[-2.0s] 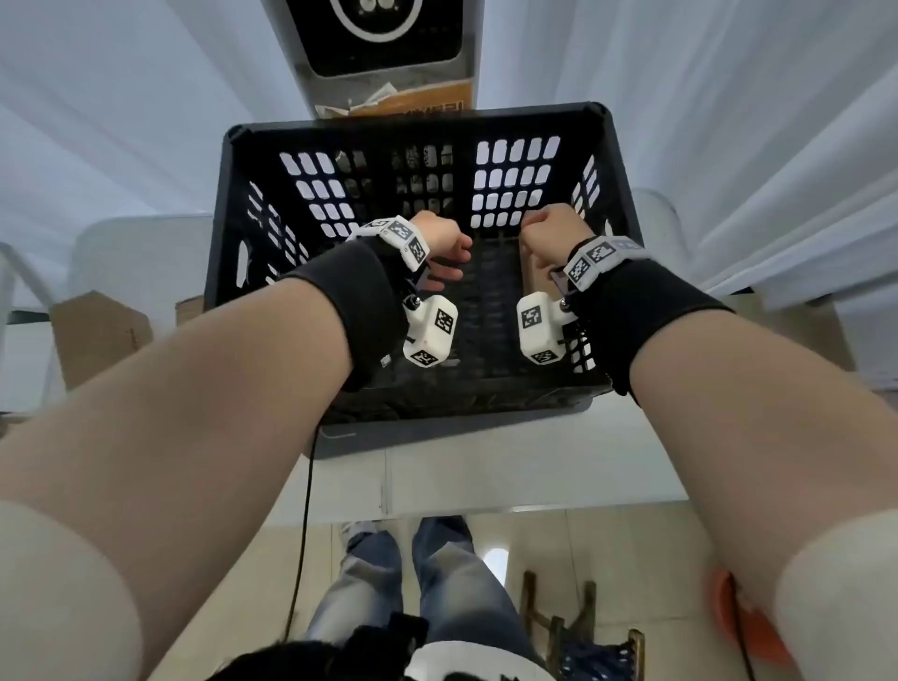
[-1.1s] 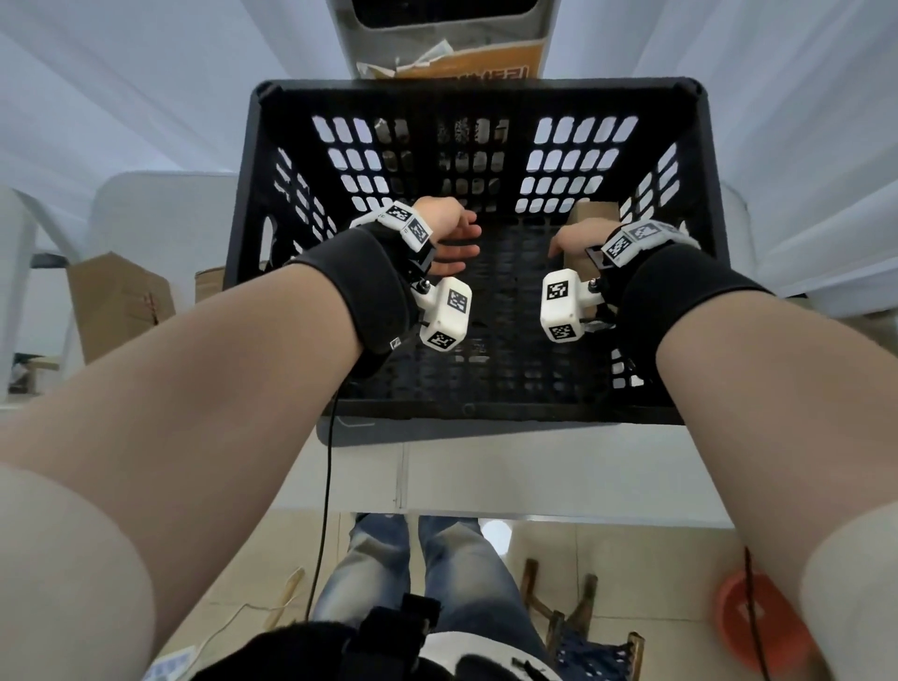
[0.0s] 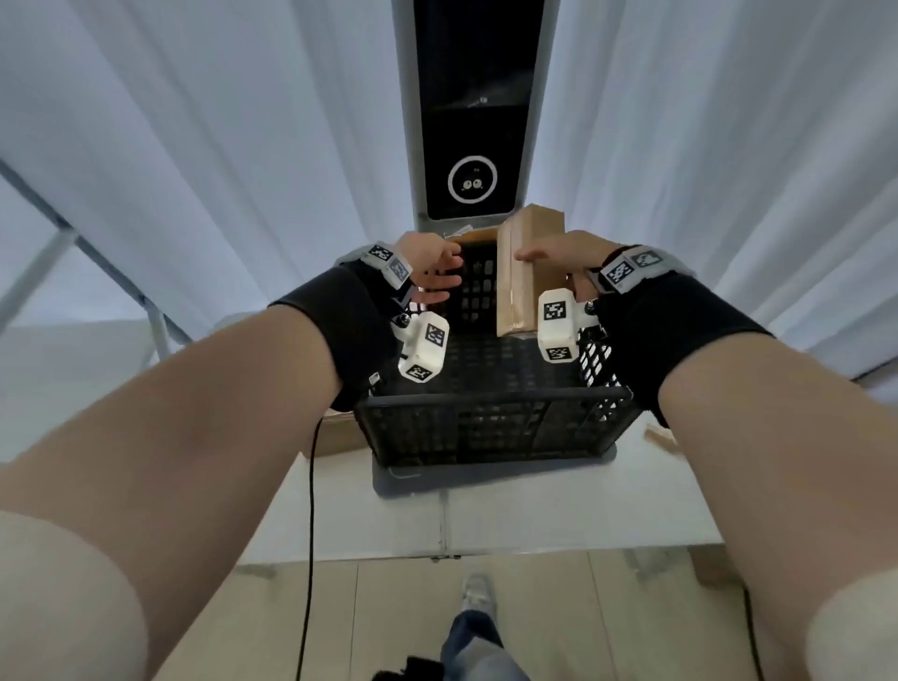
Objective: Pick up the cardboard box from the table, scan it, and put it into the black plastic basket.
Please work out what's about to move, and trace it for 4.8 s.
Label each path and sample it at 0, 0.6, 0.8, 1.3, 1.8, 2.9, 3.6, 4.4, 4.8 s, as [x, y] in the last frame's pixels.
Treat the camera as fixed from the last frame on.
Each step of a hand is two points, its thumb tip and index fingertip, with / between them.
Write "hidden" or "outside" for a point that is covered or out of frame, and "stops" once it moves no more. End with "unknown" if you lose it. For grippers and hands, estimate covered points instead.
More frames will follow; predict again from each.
small cardboard box with white label: [529, 271] [475, 25] outside outside outside outside outside [539, 86] [535, 175]
left hand: [448, 255]/[463, 253] outside/[436, 16] outside outside outside outside outside [445, 76]/outside [482, 169]/[494, 129]
right hand: [513, 253]/[521, 258] outside outside unknown

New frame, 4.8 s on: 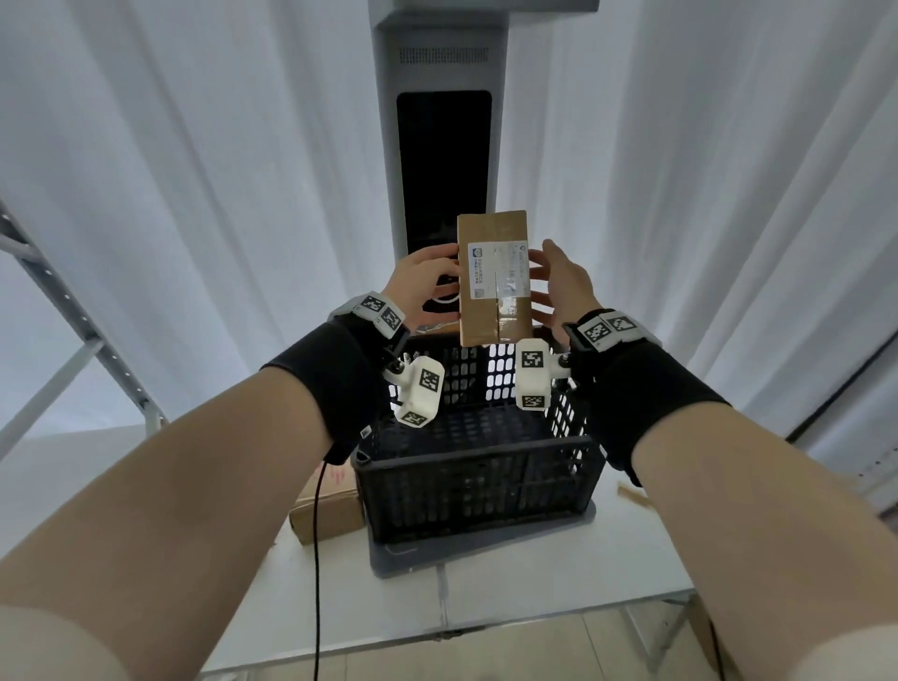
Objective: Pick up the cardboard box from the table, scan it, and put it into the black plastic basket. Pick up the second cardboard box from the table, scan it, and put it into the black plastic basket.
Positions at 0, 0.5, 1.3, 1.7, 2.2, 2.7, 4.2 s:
small cardboard box with white label: [494, 278] [499, 329] [509, 412] [517, 414] [522, 419] [514, 411] [522, 421]
left hand: [461, 276]/[466, 253] [479, 320]/[484, 308] [497, 380]/[496, 387] [504, 386]/[504, 396] [510, 388]/[511, 397] [487, 377]/[486, 383] [290, 386]/[294, 389]
right hand: [545, 246]/[517, 259] [533, 307]/[515, 312] [521, 379]/[521, 389] [528, 383]/[524, 390] [524, 393]/[524, 401] [501, 375]/[503, 383] [299, 382]/[307, 386]

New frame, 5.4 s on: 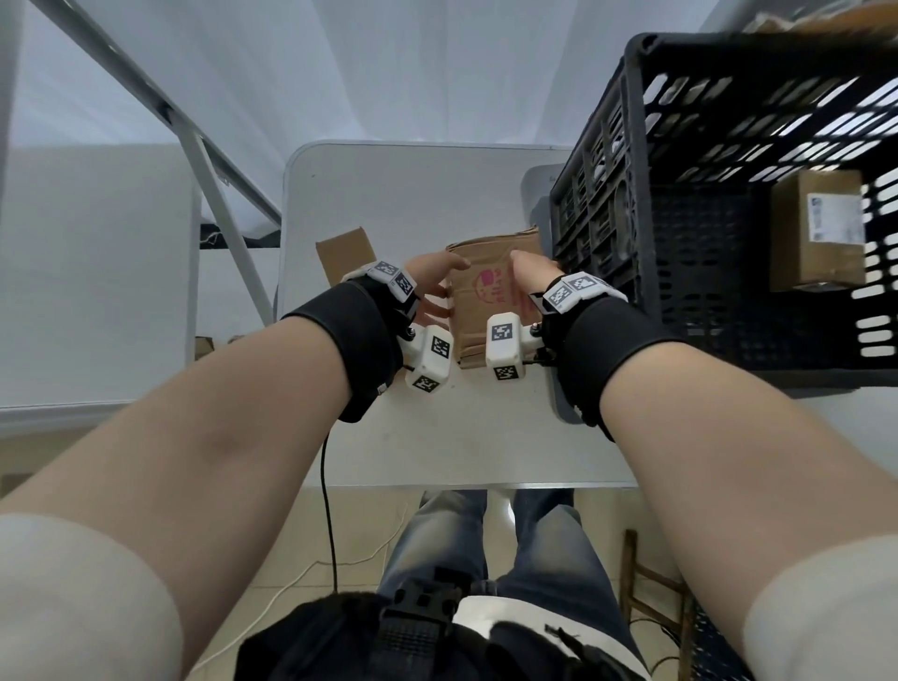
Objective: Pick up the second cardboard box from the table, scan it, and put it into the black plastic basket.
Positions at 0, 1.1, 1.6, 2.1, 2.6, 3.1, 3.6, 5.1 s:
wide cardboard box with pink stamp: [492, 295] outside hidden hidden hidden hidden hidden hidden

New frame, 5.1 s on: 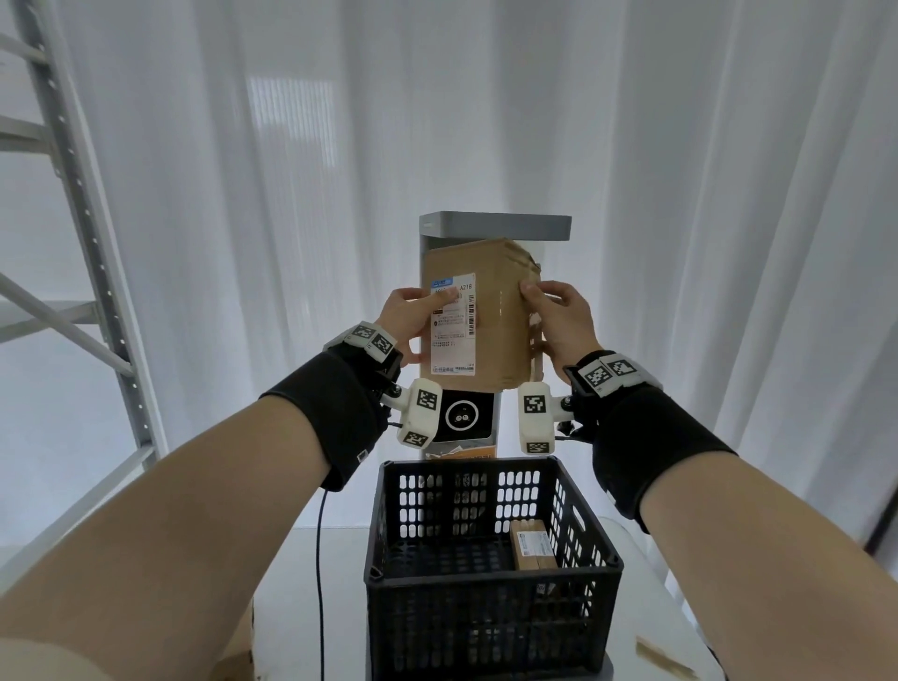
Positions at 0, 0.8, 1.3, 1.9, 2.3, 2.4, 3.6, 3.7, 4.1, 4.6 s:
wide cardboard box with pink stamp: [480, 316] [486, 328] [479, 377] [484, 440] [481, 475] [480, 484] [478, 535] [478, 535] [466, 544] [466, 544]
left hand: [459, 294]/[432, 297] [444, 305]/[446, 296] [440, 355]/[441, 343] [457, 422]/[459, 419] [461, 459]/[461, 460] [458, 468]/[458, 468] [462, 522]/[456, 532] [460, 524]/[456, 534] [453, 498]/[456, 503] [394, 477]/[398, 483]
right hand: [521, 283]/[533, 289] [545, 309]/[533, 309] [534, 361]/[525, 362] [531, 437]/[517, 436] [514, 470]/[511, 471] [511, 479]/[509, 480] [506, 533]/[503, 530] [498, 526]/[501, 529] [481, 498]/[484, 495] [404, 466]/[397, 468]

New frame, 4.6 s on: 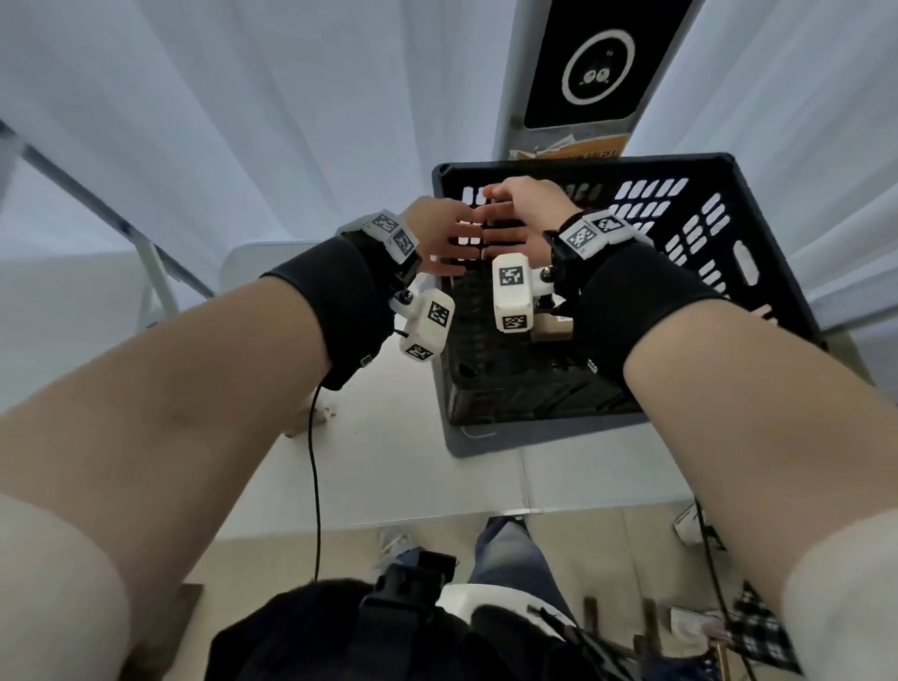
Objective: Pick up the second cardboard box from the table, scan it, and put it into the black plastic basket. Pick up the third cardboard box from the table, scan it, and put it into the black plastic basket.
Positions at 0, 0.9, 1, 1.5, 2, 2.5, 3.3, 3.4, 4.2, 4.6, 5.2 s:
narrow cardboard box with red-printed tape: [306, 417] [254, 363] [256, 362] [293, 360] [313, 232] [533, 163] hidden hidden hidden hidden hidden
left hand: [481, 218]/[483, 222] [259, 334]/[259, 339] [259, 347]/[252, 341] [274, 334]/[285, 336] [330, 205]/[329, 210] [517, 106]/[507, 100] outside unknown
right hand: [497, 194]/[481, 195] [330, 317]/[322, 322] [325, 332]/[314, 339] [305, 315]/[320, 331] [335, 171]/[370, 201] [498, 126]/[536, 131] unknown

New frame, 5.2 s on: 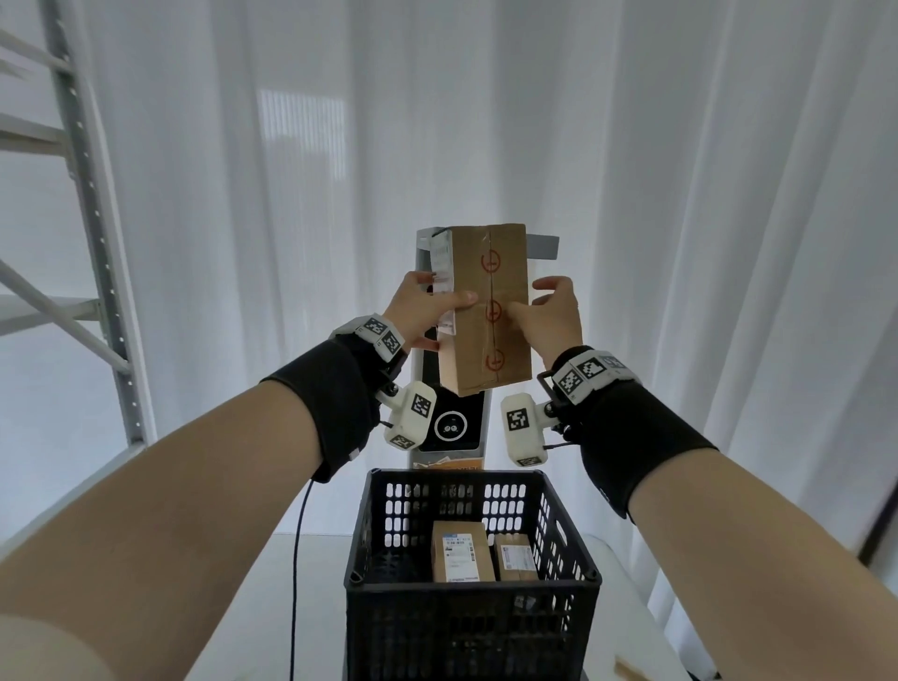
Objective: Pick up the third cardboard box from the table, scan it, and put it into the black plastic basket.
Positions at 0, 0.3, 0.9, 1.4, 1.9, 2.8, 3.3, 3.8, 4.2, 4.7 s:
narrow cardboard box with red-printed tape: [483, 307] [482, 310] [481, 313] [483, 326] [476, 343] [429, 406] [446, 452] [432, 498] [416, 525] [408, 543]
left hand: [479, 295]/[440, 279] [476, 303]/[448, 281] [471, 271]/[475, 285] [461, 286]/[461, 288] [456, 303]/[453, 314] [404, 396]/[412, 376] [422, 449]/[433, 432] [416, 489]/[422, 477] [412, 497]/[414, 515] [403, 515]/[403, 532]
right hand: [505, 302]/[532, 283] [504, 300]/[512, 293] [515, 303]/[506, 304] [515, 309]/[500, 305] [513, 324]/[496, 326] [468, 385]/[449, 389] [482, 431]/[464, 440] [453, 474]/[446, 484] [426, 499]/[419, 508] [417, 506]/[410, 522]

